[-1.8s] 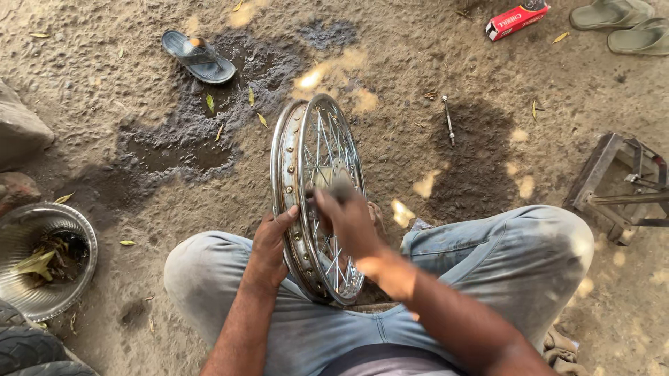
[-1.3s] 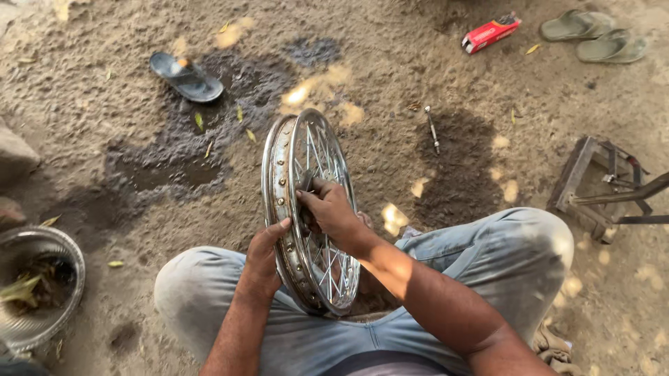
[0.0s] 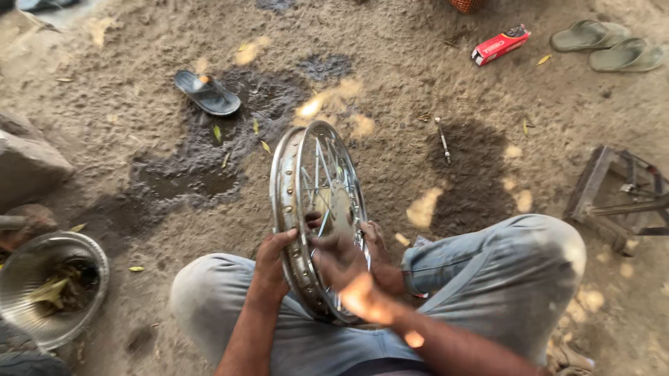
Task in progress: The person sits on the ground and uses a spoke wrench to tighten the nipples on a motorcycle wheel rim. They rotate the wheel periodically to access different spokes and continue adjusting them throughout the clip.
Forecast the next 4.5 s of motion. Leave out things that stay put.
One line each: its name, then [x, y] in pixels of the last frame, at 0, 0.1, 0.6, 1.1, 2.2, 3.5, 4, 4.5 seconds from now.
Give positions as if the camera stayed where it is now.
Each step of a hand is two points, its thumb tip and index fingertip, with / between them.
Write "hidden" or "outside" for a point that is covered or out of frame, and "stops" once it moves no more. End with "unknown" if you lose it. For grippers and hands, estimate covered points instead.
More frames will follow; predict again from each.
small metal spoke wrench: [322, 247] [326, 248] [334, 250] [338, 224] [335, 220] [333, 257] [326, 214] [281, 236]
left hand: [292, 232]/[313, 220] [291, 233]/[309, 228] [298, 230]/[317, 219] [305, 222]/[320, 213] [303, 223]/[318, 217] [286, 222]/[307, 219] [252, 223]/[274, 223] [252, 214]/[282, 203]
right hand: [315, 241]/[319, 241] [323, 256]/[323, 250] [328, 249]/[331, 248] [330, 216]/[332, 222] [327, 207]/[329, 218] [322, 256]/[325, 245] [332, 241]/[327, 223] [291, 233]/[297, 231]

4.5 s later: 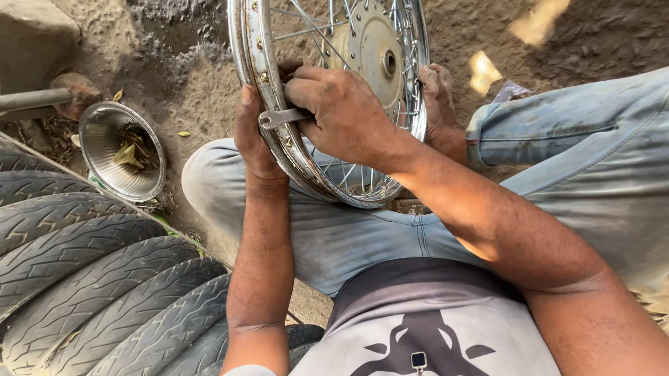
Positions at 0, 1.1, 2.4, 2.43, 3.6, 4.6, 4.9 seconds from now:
spoked chrome motorcycle wheel: [334, 68] [339, 69] [356, 81] [358, 79] [360, 82] [473, 49] [473, 48]
small metal spoke wrench: [284, 117] [336, 95] [372, 50] [366, 49] [394, 119] [657, 6] [665, 11]
left hand: [239, 89]/[285, 62] [296, 96]/[328, 86] [335, 90]/[354, 78] [333, 91]/[352, 75] [346, 112]/[347, 93] outside outside
right hand: [299, 110]/[305, 108] [340, 103]/[335, 95] [359, 18]/[370, 41] [358, 24]/[363, 41] [390, 128]/[380, 128] [626, 12]/outside [630, 13]/outside

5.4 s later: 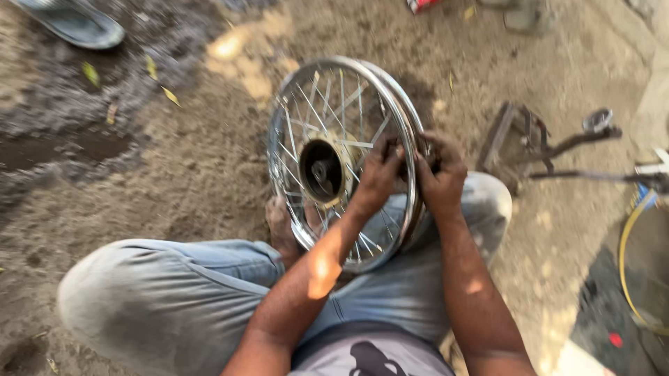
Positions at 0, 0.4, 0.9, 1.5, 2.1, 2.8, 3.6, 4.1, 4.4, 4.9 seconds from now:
small metal spoke wrench: [430, 155] [437, 152] [442, 150] [446, 149] [449, 145] [451, 146] [454, 144] stops
left hand: [403, 150]/[408, 141] [402, 143]/[413, 143] [409, 145]/[418, 142] [406, 143]/[417, 141] [410, 143]/[420, 141] [421, 162]/[423, 144] [424, 169]/[428, 138] [426, 164]/[428, 136] [424, 166]/[431, 139] [424, 160]/[428, 137]
right hand: [417, 153]/[424, 135] [421, 151]/[432, 133] [425, 150]/[435, 133] [429, 149]/[437, 134] [432, 149]/[440, 132] [434, 146]/[440, 131] [437, 144]/[443, 129] stops

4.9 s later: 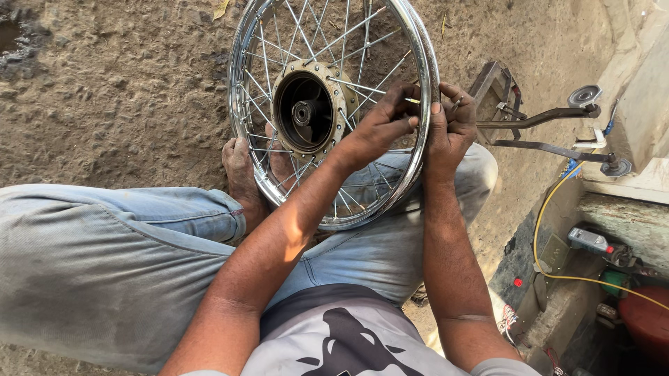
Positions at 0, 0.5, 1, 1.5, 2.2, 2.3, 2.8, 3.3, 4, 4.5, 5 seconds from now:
spoked chrome motorcycle wheel: [328, 106] [327, 106] [328, 105] [329, 105] [331, 103] [331, 104] [333, 104] [331, 104] [326, 103] [229, 112] [223, 117]
small metal spoke wrench: [456, 104] [455, 105] [456, 104] [458, 102] [456, 90] [457, 90] [458, 90] [456, 90] [434, 96] [315, 141] [180, 159]
left hand: [418, 119]/[425, 92] [422, 121]/[430, 92] [411, 112]/[417, 92] [416, 118]/[422, 97] [406, 157]/[412, 133] [412, 144]/[410, 139] [412, 145]/[411, 140] [409, 144]/[410, 135] [400, 151]/[388, 142] [166, 108]/[183, 114] [119, 104]/[148, 108]
right hand: [437, 104]/[445, 88] [437, 105]/[445, 89] [438, 103]/[445, 88] [438, 103]/[444, 89] [446, 89]/[436, 99] [445, 88]/[436, 104] [448, 88]/[439, 107] [447, 88]/[438, 110] [430, 96]/[410, 96] [297, 146]/[289, 131] [170, 148]/[179, 148]

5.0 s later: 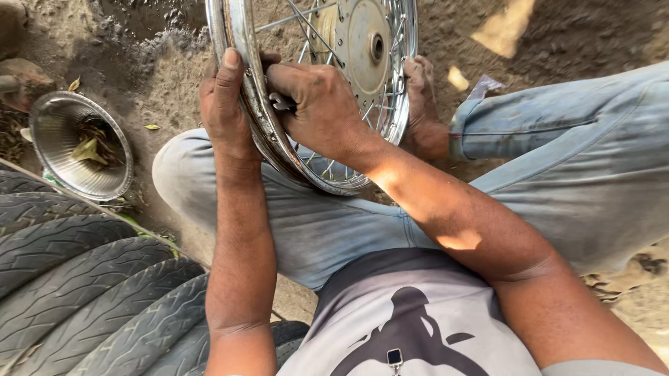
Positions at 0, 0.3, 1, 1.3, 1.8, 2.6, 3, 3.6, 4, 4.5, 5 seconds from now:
spoked chrome motorcycle wheel: [322, 57] [324, 56] [325, 58] [323, 58] [322, 56] [324, 52] [332, 49] [410, 52] [466, 32] stops
small metal spoke wrench: [282, 102] [283, 108] [279, 119] [276, 120] [275, 119] [279, 115] [306, 103] outside [649, 20] [656, 28] [662, 32]
left hand: [230, 55]/[263, 55] [204, 64]/[267, 38] [198, 67]/[266, 34] [193, 71]/[269, 40] [194, 69]/[268, 41] [196, 57]/[271, 36] [270, 98]/[262, 83] [450, 9]/outside outside [579, 1]/outside [580, 5]/[598, 6]
right hand: [274, 93]/[280, 92] [284, 102]/[283, 91] [274, 118]/[273, 109] [275, 118]/[272, 104] [277, 121]/[269, 106] [284, 118]/[274, 93] [299, 107]/[292, 91] outside [623, 0]/[613, 16] [627, 9]/[617, 30] [634, 12]/[621, 28]

